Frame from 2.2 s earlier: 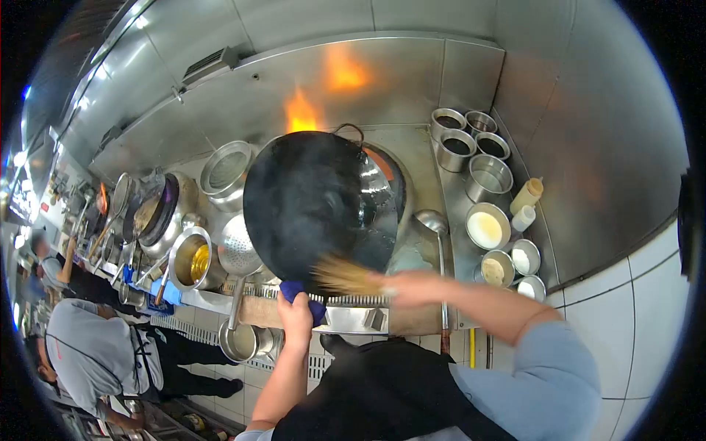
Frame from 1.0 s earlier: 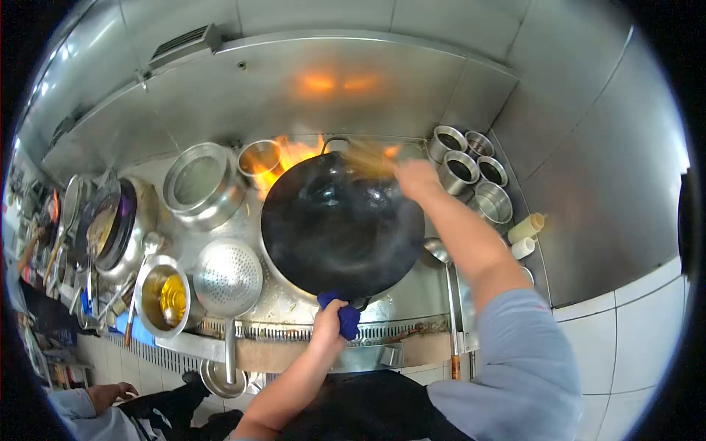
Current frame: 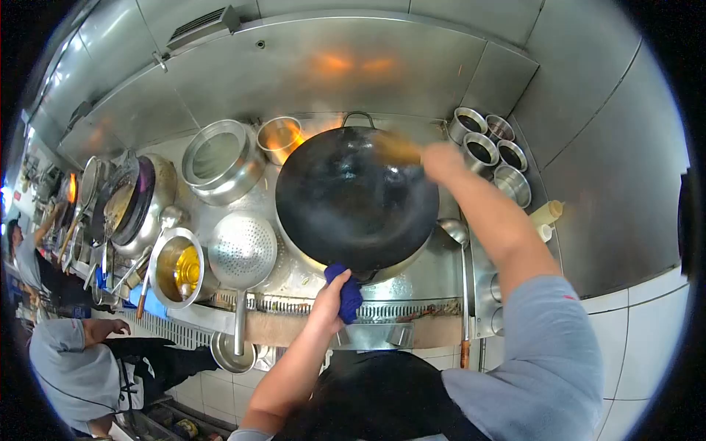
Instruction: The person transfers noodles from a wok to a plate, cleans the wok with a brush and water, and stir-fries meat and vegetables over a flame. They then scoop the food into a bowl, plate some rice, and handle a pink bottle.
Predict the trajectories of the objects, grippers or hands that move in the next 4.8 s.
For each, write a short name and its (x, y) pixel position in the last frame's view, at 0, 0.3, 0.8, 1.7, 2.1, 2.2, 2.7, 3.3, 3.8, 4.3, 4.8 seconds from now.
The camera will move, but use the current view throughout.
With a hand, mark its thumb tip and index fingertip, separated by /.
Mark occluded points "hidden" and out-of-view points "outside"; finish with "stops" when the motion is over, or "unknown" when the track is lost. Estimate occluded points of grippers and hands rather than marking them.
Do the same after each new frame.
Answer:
bamboo wok brush: (403, 151) (323, 231) (338, 245) (430, 295) stops
dark blue cloth: (346, 292) (350, 287) (346, 287) (294, 333) stops
long steel ladle with wooden handle: (463, 281) (463, 281) (463, 281) (467, 279) (473, 274) (481, 275) (387, 250) (208, 316) (215, 314) (370, 297) (394, 244)
left hand: (346, 271)/(350, 276) (349, 264)/(353, 269) (345, 270)/(350, 273) (334, 364)/(326, 361) (380, 338)/(385, 340) (386, 329)/(393, 330) (375, 341)/(378, 344) outside outside outside outside
right hand: (417, 180)/(410, 168) (354, 239)/(346, 215) (368, 254)/(353, 230) (452, 333)/(463, 318) (478, 343)/(481, 342) (488, 344)/(489, 343) (455, 336)/(455, 330) (239, 324)/(244, 322) (283, 304)/(269, 319) (337, 285)/(337, 298) (414, 267)/(425, 279)

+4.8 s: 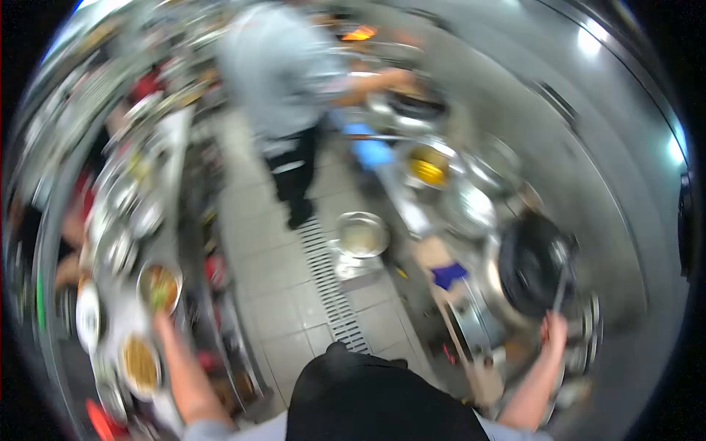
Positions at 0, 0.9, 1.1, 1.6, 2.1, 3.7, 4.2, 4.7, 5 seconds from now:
long steel ladle with wooden handle: (561, 287) (566, 288) (570, 317) (552, 344) (559, 321) hidden (566, 297) (564, 305) (555, 283)
small steel bowl: (160, 288) (504, 244) (564, 231) (592, 223) (564, 221) hidden (173, 291) hidden hidden
left hand: (160, 301)/(165, 299) (461, 238)/(460, 236) (535, 215)/(533, 212) (574, 219)/(575, 215) (544, 221)/(545, 212) unknown
right hand: (549, 310)/(549, 320) (538, 319)/(542, 315) (537, 366)/(548, 353) (522, 404)/(536, 387) (543, 385)/(552, 367) unknown

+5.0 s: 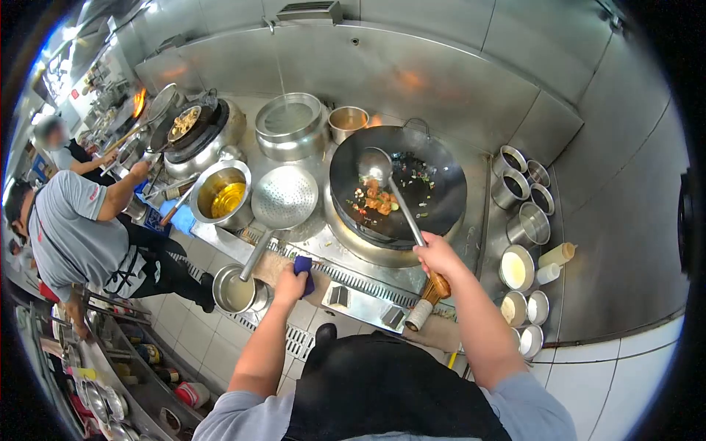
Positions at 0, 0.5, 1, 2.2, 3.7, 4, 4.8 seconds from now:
dark blue cloth: (303, 273) (280, 280) (310, 279) (374, 248) (371, 244) (366, 247) (356, 277)
long steel ladle with wooden handle: (405, 212) (388, 218) (385, 234) (442, 258) (427, 252) (422, 227) (430, 223)
left hand: (302, 273)/(296, 269) (265, 269)/(290, 263) (307, 260)/(320, 273) (378, 238)/(381, 240) (375, 230)/(377, 235) (370, 233)/(373, 238) (363, 263)/(366, 263)
right hand: (418, 250)/(415, 241) (402, 264)/(402, 252) (405, 284)/(414, 260) (474, 323)/(479, 293) (466, 311)/(464, 281) (455, 275)/(452, 249) (450, 284)/(453, 259)

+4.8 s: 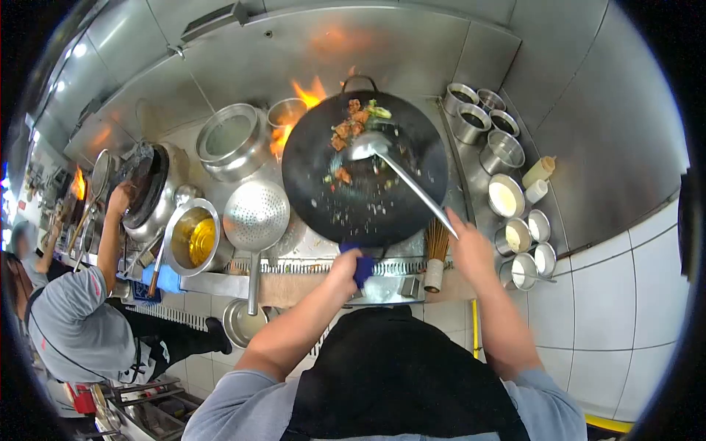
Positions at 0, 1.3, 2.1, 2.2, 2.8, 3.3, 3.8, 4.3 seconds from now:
black wok: (365, 169) (356, 183) (392, 205) (384, 203) (344, 194) (318, 202) (316, 187) (319, 182)
dark blue cloth: (361, 266) (348, 253) (354, 276) (350, 274) (322, 263) (311, 267) (308, 248) (324, 232)
long steel ladle with wooden handle: (414, 187) (423, 210) (426, 248) (444, 246) (428, 179) (457, 236) (377, 208) (400, 244)
left hand: (362, 249)/(365, 248) (349, 226)/(353, 231) (359, 260)/(361, 259) (356, 259)/(358, 256) (335, 246)/(333, 236) (328, 248)/(328, 240) (326, 229)/(323, 223) (343, 205)/(345, 212)
right hand: (456, 239)/(450, 214) (453, 242)/(436, 236) (466, 275)/(444, 269) (481, 277)/(459, 269) (480, 248)/(449, 220) (495, 267)/(478, 259) (453, 270)/(415, 246) (445, 298)/(421, 276)

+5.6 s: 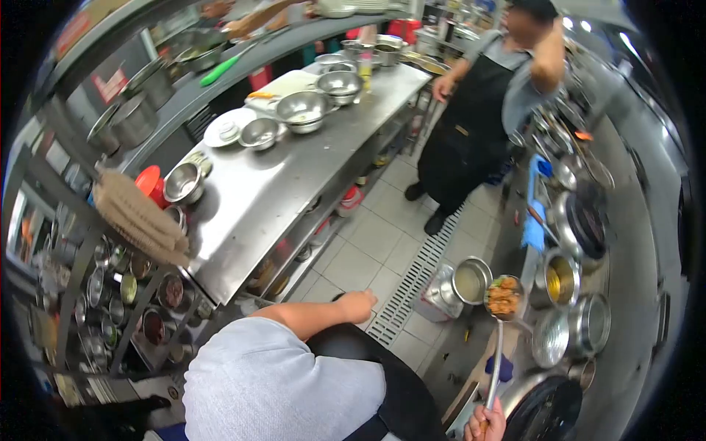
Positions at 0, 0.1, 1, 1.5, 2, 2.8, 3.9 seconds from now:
long steel ladle with wooden handle: (496, 362) (467, 337) (273, 124) (276, 131) (283, 133) stops
small steel bowl: (259, 133) (259, 133) (248, 152) (246, 173) stops
small white bowl: (228, 130) (228, 130) (228, 130) (228, 130) (231, 138) (234, 145) (228, 136)
white round plate: (231, 127) (231, 127) (234, 122) (236, 120) (237, 147) stops
left hand: (366, 311)/(371, 304) (350, 296)/(352, 288) (241, 174)/(240, 168) (237, 143)/(232, 139) (239, 143)/(230, 141) (240, 142)/(231, 143) (231, 134)/(223, 128)
right hand: (480, 391)/(474, 369) (468, 370)/(459, 348) (292, 137)/(284, 135) (290, 140)/(285, 143) (297, 149)/(293, 148) stops

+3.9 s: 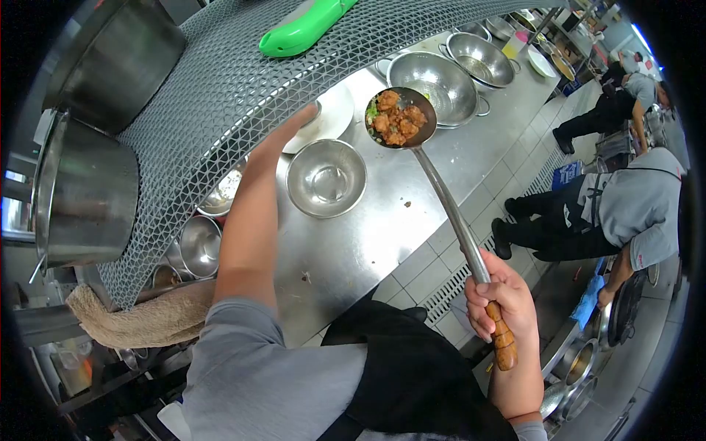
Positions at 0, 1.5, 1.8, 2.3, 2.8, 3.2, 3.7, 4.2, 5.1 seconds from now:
long steel ladle with wooden handle: (450, 204) (433, 181) (395, 142) (374, 135) (367, 127) (366, 128) (364, 130) (365, 135) (479, 259)
left hand: (315, 107)/(299, 92) (280, 138)/(265, 126) (282, 206)/(275, 198) (293, 223)/(288, 215) (290, 225)/(286, 217) (288, 224)/(284, 217) (289, 216)/(286, 208) (314, 133)/(358, 134) (416, 290)/(427, 288)
right hand: (482, 289)/(466, 248) (462, 233)/(448, 218) (414, 176)/(410, 170) (394, 176)/(392, 145) (390, 176)/(392, 145) (392, 179)/(390, 141) (396, 187)/(393, 148) (397, 206)/(390, 160) (479, 357)/(472, 328)

